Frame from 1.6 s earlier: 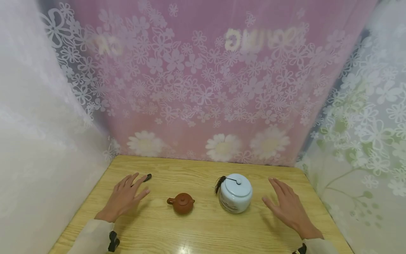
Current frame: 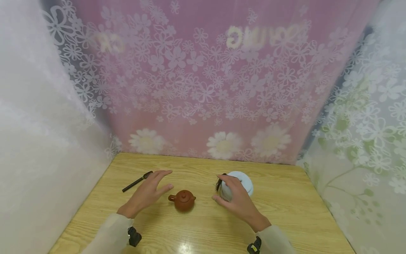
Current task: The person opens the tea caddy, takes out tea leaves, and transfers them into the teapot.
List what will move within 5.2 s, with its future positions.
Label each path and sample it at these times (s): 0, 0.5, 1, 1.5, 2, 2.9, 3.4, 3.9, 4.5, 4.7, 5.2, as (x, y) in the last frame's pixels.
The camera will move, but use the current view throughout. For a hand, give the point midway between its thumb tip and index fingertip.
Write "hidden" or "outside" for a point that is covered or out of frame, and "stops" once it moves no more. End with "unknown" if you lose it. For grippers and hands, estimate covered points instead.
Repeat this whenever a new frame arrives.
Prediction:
small brown clay teapot lid: (184, 196) (184, 196) (184, 196) (184, 196) (185, 196) (182, 192) (172, 191) (161, 195) (156, 202) stops
left hand: (177, 178) (187, 185) (189, 191) (190, 195) (190, 195) (187, 192) (176, 191) (165, 194) (160, 201) stops
right hand: (218, 185) (204, 188) (196, 190) (193, 195) (192, 196) (192, 197) (192, 197) (192, 197) (192, 197) (192, 197) (195, 194)

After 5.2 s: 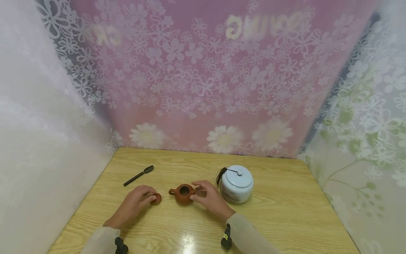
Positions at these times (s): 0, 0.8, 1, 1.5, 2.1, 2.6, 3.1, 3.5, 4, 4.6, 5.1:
left hand: (161, 194) (180, 183) (188, 180) (205, 174) (221, 168) (233, 165) (242, 168) (246, 172) stops
right hand: (196, 189) (208, 179) (215, 175) (236, 167) (254, 163) (254, 170) (250, 175) (247, 175) stops

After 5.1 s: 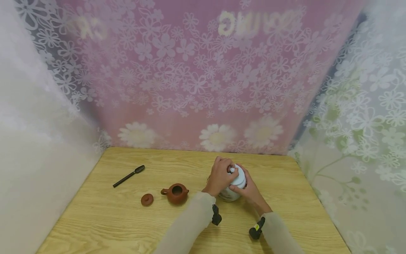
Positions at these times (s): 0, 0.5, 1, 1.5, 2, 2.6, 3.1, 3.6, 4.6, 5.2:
white ceramic caddy lid with tassel: (233, 174) (233, 174) (233, 174) (233, 173) (233, 173) (223, 173) (213, 194) (211, 212) (210, 217) (209, 216)
left hand: (240, 169) (239, 169) (240, 169) (242, 170) (239, 170) (229, 171) (219, 190) (218, 208) (216, 207) (187, 184)

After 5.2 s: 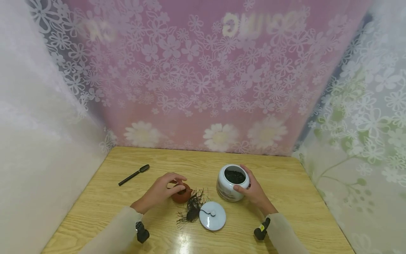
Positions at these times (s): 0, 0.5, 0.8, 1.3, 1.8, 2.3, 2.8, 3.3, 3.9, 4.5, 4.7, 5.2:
dark long-handled tea spoon: (134, 174) (134, 174) (134, 174) (134, 174) (134, 173) (132, 176) (131, 175) (147, 166) (178, 161) (205, 162) (212, 164) (220, 167)
left hand: (190, 184) (158, 174) (145, 173) (137, 178) (135, 179) (128, 183) (126, 177) (142, 164) (172, 158) (200, 158) (207, 159) (220, 164)

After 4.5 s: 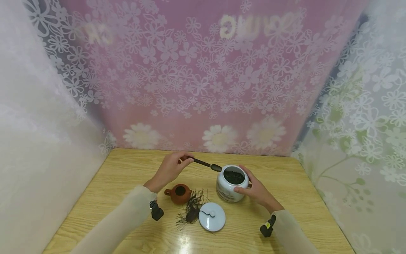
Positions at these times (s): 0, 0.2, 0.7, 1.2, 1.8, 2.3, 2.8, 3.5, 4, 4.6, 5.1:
dark long-handled tea spoon: (204, 163) (211, 165) (218, 168) (223, 170) (224, 173) (221, 172) (218, 171) (202, 168) (178, 172) (165, 182) (165, 185)
spoonful of dark tea leaves: hidden hidden hidden hidden hidden (233, 175) (231, 174) (215, 169) (191, 172) (178, 185) (178, 189)
left hand: (199, 159) (206, 160) (219, 164) (224, 168) (229, 173) (222, 169) (213, 168) (194, 164) (170, 168) (158, 176) (159, 178)

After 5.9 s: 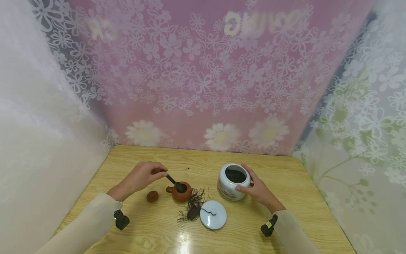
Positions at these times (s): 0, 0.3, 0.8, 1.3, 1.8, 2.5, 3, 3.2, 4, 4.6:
dark long-handled tea spoon: (171, 180) (169, 175) (169, 177) (199, 169) (220, 168) (224, 169) (226, 170) (226, 171) (221, 169) (213, 166)
left hand: (172, 173) (168, 169) (161, 170) (189, 164) (216, 163) (227, 167) (230, 172) (231, 173) (216, 164) (205, 162)

